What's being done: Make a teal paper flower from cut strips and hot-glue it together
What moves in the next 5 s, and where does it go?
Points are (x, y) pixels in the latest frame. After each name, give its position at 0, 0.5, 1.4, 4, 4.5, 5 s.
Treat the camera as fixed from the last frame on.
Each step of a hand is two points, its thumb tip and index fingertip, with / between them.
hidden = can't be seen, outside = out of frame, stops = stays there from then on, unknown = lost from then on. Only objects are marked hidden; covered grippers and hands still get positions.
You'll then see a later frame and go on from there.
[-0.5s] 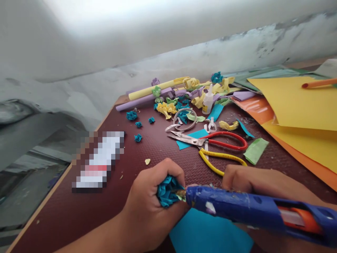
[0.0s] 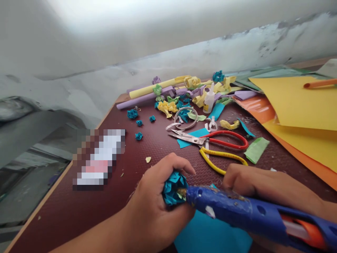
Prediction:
teal paper flower: (174, 189) (172, 186) (173, 185) (175, 183) stops
left hand: (185, 196)/(193, 176) (192, 188)/(186, 183) (184, 194)/(184, 183) (188, 182)/(192, 179) (188, 185)/(192, 183) (190, 180)/(194, 177)

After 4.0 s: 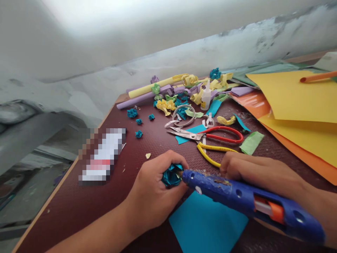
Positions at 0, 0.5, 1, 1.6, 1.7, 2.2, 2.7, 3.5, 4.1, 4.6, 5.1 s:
teal paper flower: (172, 176) (173, 177) (172, 175) (173, 180) (173, 181) (173, 180) (174, 183) (173, 181) (175, 182) (174, 180) (173, 183)
blue hot glue gun: hidden hidden (244, 196) (244, 202) (244, 203) (252, 205) (249, 203) (244, 195) (242, 194) (242, 200) (245, 218)
left hand: (184, 175)/(187, 171) (185, 178)/(188, 175) (186, 173)/(189, 170) (183, 182)/(183, 182) (184, 183)/(183, 182) (184, 183)/(183, 180) (183, 186)/(184, 184) (183, 184)/(185, 182) (184, 184)/(184, 182) (184, 183)/(183, 181) (184, 189)/(184, 184)

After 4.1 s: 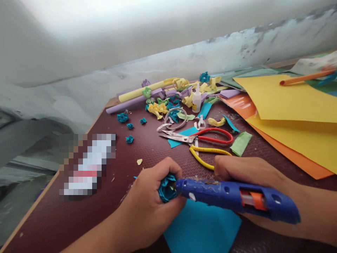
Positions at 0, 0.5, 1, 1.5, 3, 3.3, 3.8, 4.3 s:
teal paper flower: (168, 188) (167, 187) (166, 190) (167, 191) (167, 191) (168, 191) (167, 191) (163, 179)
blue hot glue gun: (235, 196) (235, 202) (239, 221) (242, 222) (237, 226) (239, 227) (243, 233) (247, 201)
left hand: (178, 190)/(178, 188) (178, 189)/(176, 187) (178, 195)/(177, 190) (178, 195)/(176, 191) (177, 198)/(177, 192) (179, 199)/(177, 194) (188, 195)/(177, 191) (183, 186)/(168, 183)
right hand: (217, 194)/(238, 193) (221, 211)/(219, 196) (221, 224)/(233, 209) (224, 222)/(250, 207) (226, 225)/(221, 211) (225, 230)/(237, 215) (241, 228)/(225, 215) (221, 196)/(218, 184)

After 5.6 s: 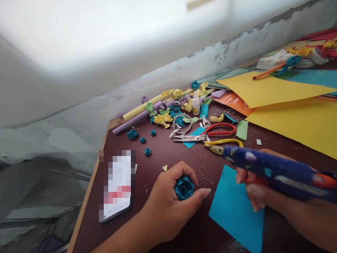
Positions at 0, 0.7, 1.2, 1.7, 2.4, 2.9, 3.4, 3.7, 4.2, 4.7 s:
teal paper flower: (184, 188) (196, 210) (210, 235) (205, 222) (168, 176) (168, 175) (167, 178) (161, 160) (160, 155) (155, 154)
blue hot glue gun: (279, 174) (189, 177) (195, 181) stops
left hand: (208, 189)/(194, 189) outside (228, 233)/(221, 222) (224, 224)/(214, 216) (188, 175)/(177, 175) (183, 175)/(174, 177) (188, 175)/(179, 177) (174, 160)/(167, 148) (173, 156)/(163, 142) (170, 150)/(157, 148)
right hand: (241, 181)/(243, 172) (196, 170)/(179, 148) (140, 153)/(149, 149) (145, 153)/(148, 152) (168, 172)/(168, 174) (165, 175)/(167, 175) (169, 165)/(157, 165) (170, 130)/(164, 131) (167, 149)/(166, 142) (169, 135)/(167, 135)

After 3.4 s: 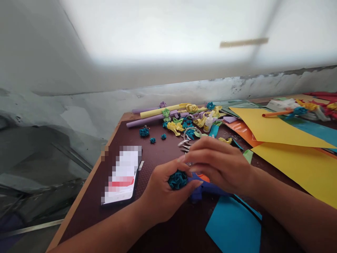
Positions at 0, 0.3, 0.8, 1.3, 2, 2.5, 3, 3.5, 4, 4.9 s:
teal paper flower: (178, 180) (175, 162) (175, 157) (167, 156) (172, 159) (172, 157) (189, 192) (174, 174) (154, 151) (171, 173)
blue hot glue gun: (201, 188) (201, 188) (201, 188) (201, 188) (201, 188) (201, 188) (201, 188) (198, 188) (213, 144) (220, 172)
left hand: (198, 182)/(188, 182) (187, 165)/(182, 154) (186, 162)/(180, 147) (182, 156)/(170, 151) (179, 162)/(179, 153) (181, 158)/(175, 152) (196, 190)/(198, 185) (187, 172)/(183, 170) (171, 146)/(162, 148) (181, 172)/(180, 172)
right hand: (193, 166)/(183, 164) (194, 139)/(188, 139) (187, 154)/(186, 148) (187, 143)/(185, 142) (177, 160)/(178, 159) (181, 149)/(182, 151) (159, 148)/(160, 149) (206, 204)/(203, 177) (211, 160)/(206, 150) (200, 182)/(212, 184)

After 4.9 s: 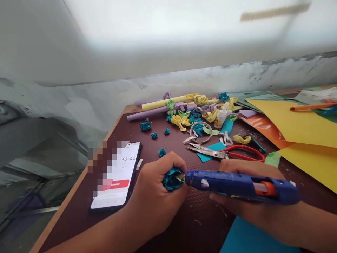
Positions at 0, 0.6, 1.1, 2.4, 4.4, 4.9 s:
blue hot glue gun: (242, 186) (244, 197) (250, 196) (248, 195) (297, 139) (286, 140)
right hand: (211, 196)/(229, 200) (215, 202)/(224, 203) (225, 196)/(242, 198) (220, 200)/(238, 199) (233, 167)/(243, 169) (229, 167)/(237, 169)

